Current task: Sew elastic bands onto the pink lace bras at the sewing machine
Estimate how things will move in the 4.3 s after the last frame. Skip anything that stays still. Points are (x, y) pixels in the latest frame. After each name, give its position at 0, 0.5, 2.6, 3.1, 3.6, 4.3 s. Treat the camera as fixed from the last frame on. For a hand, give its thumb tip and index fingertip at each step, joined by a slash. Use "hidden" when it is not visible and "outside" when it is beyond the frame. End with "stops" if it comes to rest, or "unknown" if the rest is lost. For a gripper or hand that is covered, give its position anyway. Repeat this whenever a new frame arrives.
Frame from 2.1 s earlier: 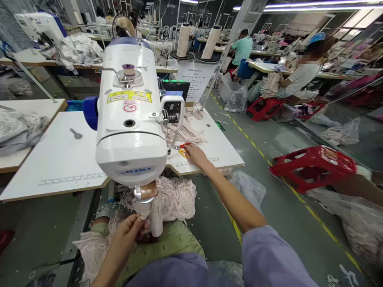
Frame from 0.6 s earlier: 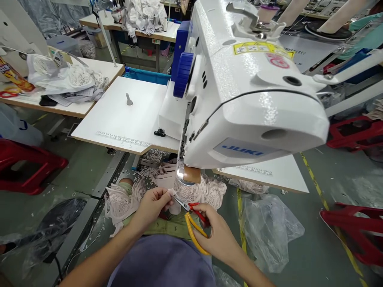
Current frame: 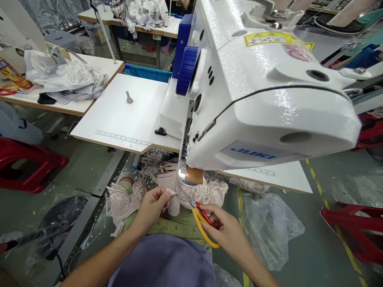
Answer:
red and yellow scissors: (202, 219) hidden hidden hidden (250, 145) (250, 145)
pink lace bra: (172, 200) (187, 209) (174, 184) (175, 186) (180, 184) (185, 180)
left hand: (172, 191)/(168, 203) (184, 205)/(185, 215) (186, 194)/(186, 174) (185, 194)/(186, 175) (182, 193)/(185, 172) (188, 192)/(191, 171)
right hand: (202, 222)/(198, 212) (200, 201)/(197, 188) unknown

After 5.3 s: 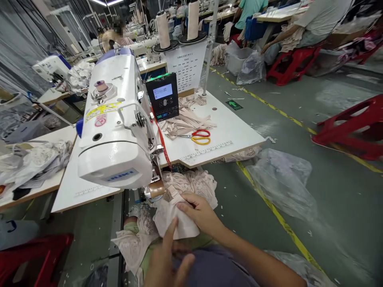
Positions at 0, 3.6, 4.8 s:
bundle of pink lace bras: (194, 187) (66, 223) (68, 177)
left hand: (185, 251)/(176, 219) outside (36, 253)/(56, 245)
right hand: (176, 202)/(180, 212) (38, 258)/(32, 210) (122, 212)/(119, 210)

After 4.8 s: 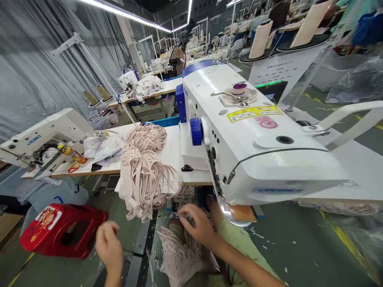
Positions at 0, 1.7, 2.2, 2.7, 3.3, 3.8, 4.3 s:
pink lace bra: hidden hidden hidden hidden outside (299, 253) (249, 238)
pink elastic band: hidden hidden (254, 138) (380, 153) (331, 234) (289, 212) hidden
right hand: (182, 215)/(178, 211) (257, 142)/(255, 144) (258, 141)/(259, 136) outside/(353, 146) (346, 182)/(324, 185) (288, 200)/(277, 208) (247, 187)/(245, 189)

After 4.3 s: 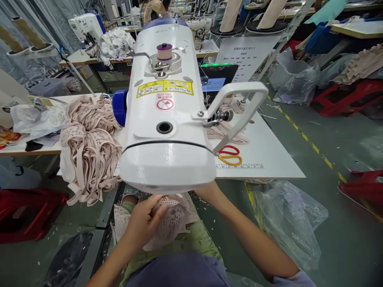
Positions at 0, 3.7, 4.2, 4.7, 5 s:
pink lace bra: (169, 218) (163, 212) (161, 223) (163, 221) (167, 208)
left hand: (165, 205)/(168, 193) (163, 200)/(169, 196) (161, 198)/(165, 202) (158, 198)/(163, 192) (154, 195)/(157, 191)

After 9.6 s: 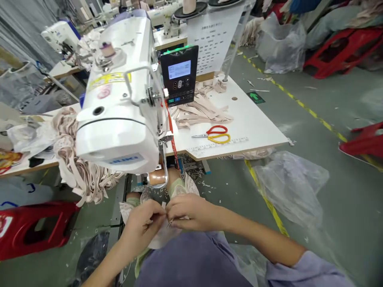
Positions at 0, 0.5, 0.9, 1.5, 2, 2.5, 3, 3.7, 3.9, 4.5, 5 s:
pink lace bra: (165, 225) (167, 227) (164, 221) (164, 214) (164, 208) (163, 207) (165, 202) (163, 196) (162, 196) (167, 191) (170, 186)
left hand: (162, 214)/(165, 218) (160, 215)/(163, 218) (160, 205)/(163, 208) (157, 202)/(162, 202) (159, 204)/(162, 202) (159, 199)/(164, 197) (157, 189)/(157, 194) (149, 191)/(155, 181) (146, 190)/(158, 181) (154, 191)/(157, 178) (154, 186)/(158, 183)
right hand: (172, 226)/(172, 227) (167, 225)/(168, 231) (163, 214)/(162, 220) (163, 207)/(158, 208) (167, 194)/(169, 200) (168, 200)/(165, 203) (163, 186)/(163, 190) (163, 181)/(159, 177) (164, 179)/(158, 178) (169, 177)/(160, 169) (166, 169)/(156, 169)

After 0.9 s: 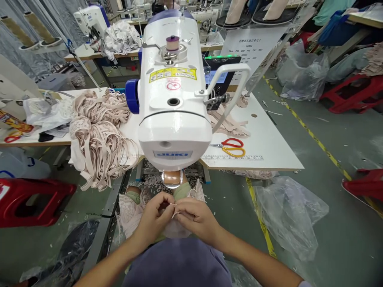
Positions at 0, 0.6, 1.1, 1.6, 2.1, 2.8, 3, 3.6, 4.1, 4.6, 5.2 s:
pink lace bra: (175, 221) (176, 213) (179, 207) (178, 206) (179, 202) (177, 196) (175, 195) (181, 192) (185, 187) (188, 189) (184, 187)
left hand: (172, 204)/(175, 207) (170, 200)/(175, 201) (174, 202)/(178, 201) (175, 198)/(179, 196) (172, 188)/(169, 192) (162, 187)/(170, 179) (158, 186)/(172, 180) (167, 188)/(173, 177) (168, 183)/(172, 182) (169, 184)/(173, 176) (167, 182)/(173, 175)
right hand: (176, 214)/(173, 219) (176, 206)/(171, 207) (183, 194)/(184, 200) (183, 200)/(179, 203) (179, 185)/(179, 189) (179, 180)/(174, 176) (180, 179)/(173, 176) (184, 178)/(177, 168) (182, 170)/(173, 167) (183, 169)/(173, 164) (183, 170)/(177, 158)

